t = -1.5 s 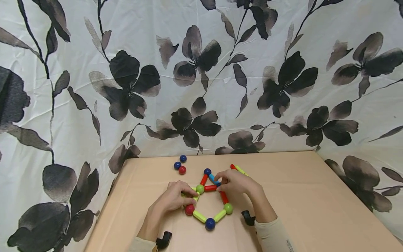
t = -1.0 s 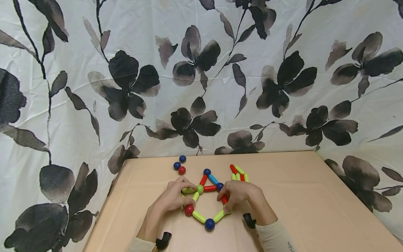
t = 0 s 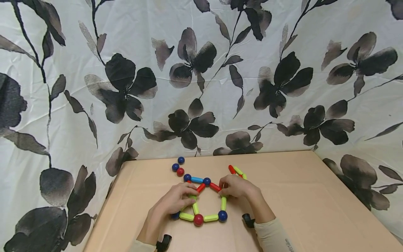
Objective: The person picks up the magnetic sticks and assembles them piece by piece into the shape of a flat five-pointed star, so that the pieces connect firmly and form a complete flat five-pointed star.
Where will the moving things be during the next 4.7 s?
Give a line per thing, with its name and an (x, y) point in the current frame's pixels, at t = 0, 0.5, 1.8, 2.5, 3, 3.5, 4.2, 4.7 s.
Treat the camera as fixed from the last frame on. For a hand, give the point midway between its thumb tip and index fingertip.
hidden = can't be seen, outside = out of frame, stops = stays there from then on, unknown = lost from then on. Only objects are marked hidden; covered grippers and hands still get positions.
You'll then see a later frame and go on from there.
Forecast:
lime green magnetic stick: (232, 179) (232, 179) (232, 179) (232, 179) (223, 176) (204, 170) (202, 179) (202, 180)
left hand: (195, 199) (197, 206) (197, 210) stops
right hand: (218, 194) (214, 189) (234, 177) (229, 183) (221, 174) (203, 168) (201, 176) (203, 179)

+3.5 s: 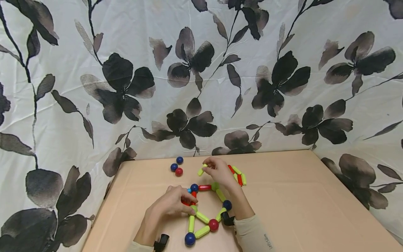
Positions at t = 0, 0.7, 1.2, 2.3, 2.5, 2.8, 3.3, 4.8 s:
lime green magnetic stick: (203, 169) (200, 179) stops
right hand: (202, 168) (200, 176) (201, 179) (199, 179) (202, 177) (212, 169) (229, 168) (232, 182)

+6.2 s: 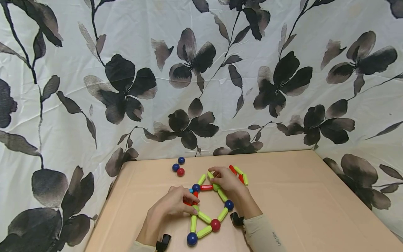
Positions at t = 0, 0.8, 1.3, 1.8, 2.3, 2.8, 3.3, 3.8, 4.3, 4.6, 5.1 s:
lime green magnetic stick: (211, 177) (209, 179) (209, 179) hidden hidden hidden (201, 179) stops
red magnetic ball: (181, 172) (181, 172) (181, 172) (181, 172) (181, 172) (185, 175) (201, 163) (203, 167) (200, 172) (191, 172) (191, 172)
right hand: (208, 177) (206, 179) (206, 179) (199, 173) (180, 173) (183, 179) (196, 169) (200, 173) (202, 174) (203, 172) (218, 190)

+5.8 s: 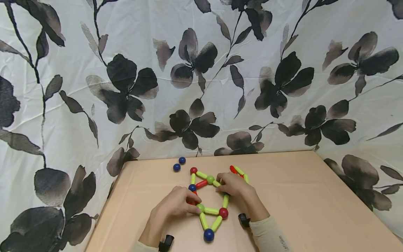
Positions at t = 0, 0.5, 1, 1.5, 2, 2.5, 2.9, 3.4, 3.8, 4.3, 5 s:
red magnetic stick: (242, 180) (242, 180) (242, 180) (242, 180) (242, 180) (242, 180) (242, 180) (237, 179) (236, 176) (222, 172) (201, 177)
left hand: (200, 210) (196, 198) (195, 206) (193, 211) stops
right hand: (215, 189) (219, 193) (215, 187) (214, 189) (228, 165) (240, 167) (239, 174) (234, 180) (234, 182) (221, 172) (199, 177)

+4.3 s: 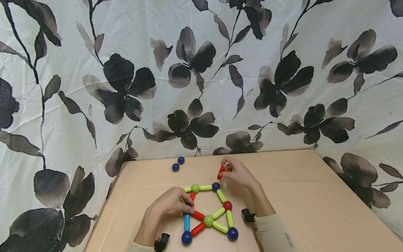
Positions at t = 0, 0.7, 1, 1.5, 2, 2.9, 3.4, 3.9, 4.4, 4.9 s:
red magnetic stick: (221, 173) (200, 178) stops
red magnetic stick: (232, 169) (232, 169) (232, 169) (232, 169) (232, 169) (232, 169) (229, 170) (227, 170) (215, 165) (208, 170)
right hand: (220, 172) (198, 178) (198, 179) (198, 180) (201, 173) (226, 168) (226, 173) (224, 174) (212, 166) (204, 170)

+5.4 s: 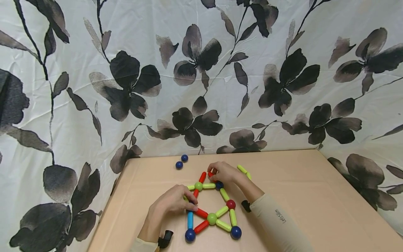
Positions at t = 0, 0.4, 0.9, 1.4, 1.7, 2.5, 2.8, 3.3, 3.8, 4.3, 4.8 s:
blue magnetic ball: (179, 165) (179, 165) (179, 165) (179, 165) (179, 165) (184, 169) (187, 170) (204, 162) (208, 165) (207, 169) (207, 172)
right hand: (208, 177) (205, 177) (204, 177) (188, 166) (181, 165) (181, 171) (183, 174) (198, 168) (203, 170) (203, 174) (203, 180)

